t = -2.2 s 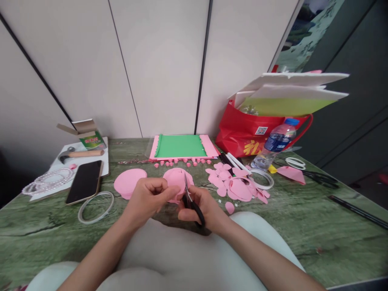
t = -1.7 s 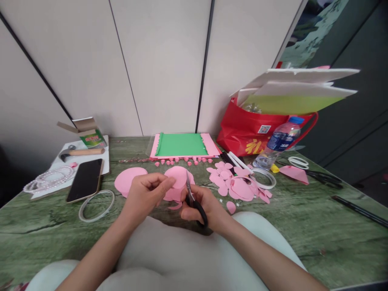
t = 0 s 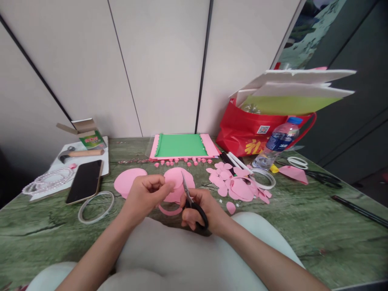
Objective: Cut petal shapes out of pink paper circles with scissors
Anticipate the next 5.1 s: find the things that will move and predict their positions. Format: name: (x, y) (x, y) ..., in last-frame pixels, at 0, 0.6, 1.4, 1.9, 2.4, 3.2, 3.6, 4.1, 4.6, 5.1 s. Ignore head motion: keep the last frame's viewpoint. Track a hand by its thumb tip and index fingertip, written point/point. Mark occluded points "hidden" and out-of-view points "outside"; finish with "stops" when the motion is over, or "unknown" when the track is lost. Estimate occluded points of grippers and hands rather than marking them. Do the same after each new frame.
black-handled scissors: (190, 201) (193, 192) (196, 187) (191, 196) (187, 203) (190, 189) (193, 183) (198, 180) (194, 187) (191, 192)
pink paper spiral: (173, 184) (173, 181) (177, 204) stops
pink paper circle: (129, 179) (129, 179) (129, 179) (129, 179) (129, 179) (134, 181) (134, 181) (175, 169) (167, 164) (172, 164)
left hand: (176, 185)/(167, 198) (171, 175)/(164, 188) (176, 189)/(171, 200) (104, 169)/(87, 177) (107, 169)/(85, 170) (141, 185)/(136, 184) (132, 177)/(131, 182) (174, 176)/(173, 175) (170, 173)/(168, 181) (173, 175)/(171, 185)
right hand: (178, 215)/(182, 208) (180, 195)/(189, 198) (185, 189)/(188, 185) unknown

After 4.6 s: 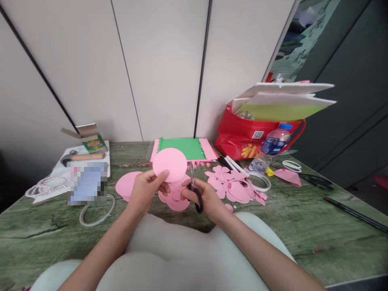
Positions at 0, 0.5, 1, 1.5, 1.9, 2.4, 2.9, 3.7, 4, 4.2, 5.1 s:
pink paper circle: (170, 165) (174, 166) (174, 166) (171, 167) (172, 168) (171, 169) (172, 168) (174, 168) (175, 167) (180, 168) (181, 169)
left hand: (171, 174)/(169, 182) (174, 176)/(172, 186) (177, 180)/(176, 192) (179, 182)/(176, 196) (178, 183)/(176, 197) (180, 183)/(177, 198) (180, 183)/(175, 200) (179, 185)/(172, 202) (179, 184)/(171, 200) (160, 169)/(156, 176) (113, 169)/(79, 169)
right hand: (182, 193)/(184, 188) (180, 201)/(180, 194) (180, 202)/(181, 194) (181, 205)/(180, 198) (183, 204)/(180, 198) (183, 201)/(184, 199) (180, 204)/(185, 200) (183, 202)/(186, 198) (183, 202)/(187, 200) (184, 197)/(189, 198) (184, 196)/(189, 197)

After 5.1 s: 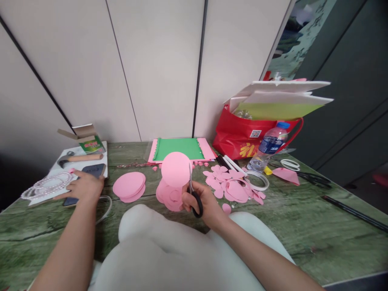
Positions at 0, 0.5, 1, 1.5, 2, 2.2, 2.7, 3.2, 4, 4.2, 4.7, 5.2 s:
left hand: (110, 170)/(75, 170) (109, 170)/(73, 173) (112, 169)/(80, 167) (157, 164)/(164, 170) (173, 173)/(177, 173) (175, 177)/(179, 173) (179, 183)/(178, 185) (179, 184)/(178, 188) (175, 178)/(174, 187) (177, 179)/(178, 192) (179, 183)/(176, 194) (176, 181)/(171, 190)
right hand: (180, 196)/(186, 198) (180, 197)/(185, 198) (180, 196)/(185, 197) (182, 193)/(187, 195) (182, 193)/(184, 195) (180, 192)/(184, 195) (175, 199)/(181, 194) (178, 201)/(184, 195) (179, 197)/(186, 199) (177, 199)/(183, 199) (177, 198)/(181, 190) (176, 193)/(180, 191)

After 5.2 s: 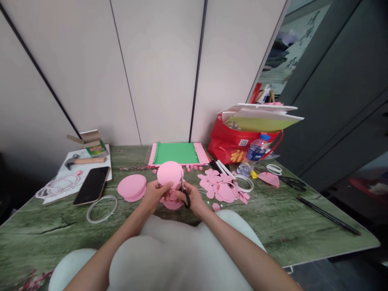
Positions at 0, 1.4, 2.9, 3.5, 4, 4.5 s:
black-handled scissors: (182, 190) (176, 179) (179, 181) stops
pink paper circle: (170, 175) (163, 167) stops
left hand: (174, 184)/(170, 191) (168, 171)/(166, 179) (171, 174)/(169, 186) (172, 175)/(168, 187) (172, 175)/(167, 187) (170, 172)/(166, 184)
right hand: (174, 194)/(177, 193) (167, 182)/(171, 182) (170, 185)/(174, 185) stops

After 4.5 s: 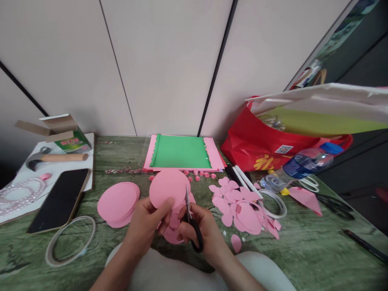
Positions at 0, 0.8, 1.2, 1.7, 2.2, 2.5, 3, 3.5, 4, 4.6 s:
left hand: (176, 200)/(168, 221) (176, 202)/(166, 217) (176, 200)/(172, 215) (180, 208)/(171, 223) (179, 206)/(171, 224) (178, 205)/(168, 219) (175, 199)/(168, 212) (179, 207)/(170, 226) (179, 205)/(172, 220) (178, 206)/(169, 215)
right hand: (173, 229)/(181, 220) (174, 230)/(182, 216) (173, 229)/(181, 222) (170, 234)/(180, 218) (172, 233)/(181, 218) (173, 232)/(182, 220) (173, 229)/(182, 222) (170, 236)/(181, 218) (172, 235)/(181, 218) (174, 230)/(182, 220)

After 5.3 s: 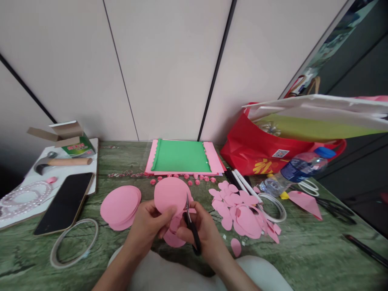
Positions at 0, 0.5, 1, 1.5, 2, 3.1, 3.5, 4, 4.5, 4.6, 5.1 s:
pink paper circle: (172, 196) (172, 195) (173, 192) (174, 196) (175, 195) (173, 191) (174, 188) (174, 196) stops
left hand: (179, 210)/(168, 224) (178, 206)/(168, 220) (175, 202)/(169, 216) (177, 207)/(168, 220) (178, 206)/(172, 216) (172, 201)/(164, 214) (176, 206)/(173, 218) (180, 209)/(173, 229) (182, 214)/(173, 229) (182, 213)/(173, 229) (177, 206)/(170, 224)
right hand: (172, 237)/(185, 211) (173, 236)/(183, 218) (175, 232)/(182, 222) (172, 238)/(183, 219) (175, 236)/(184, 217) (175, 234)/(183, 223) stops

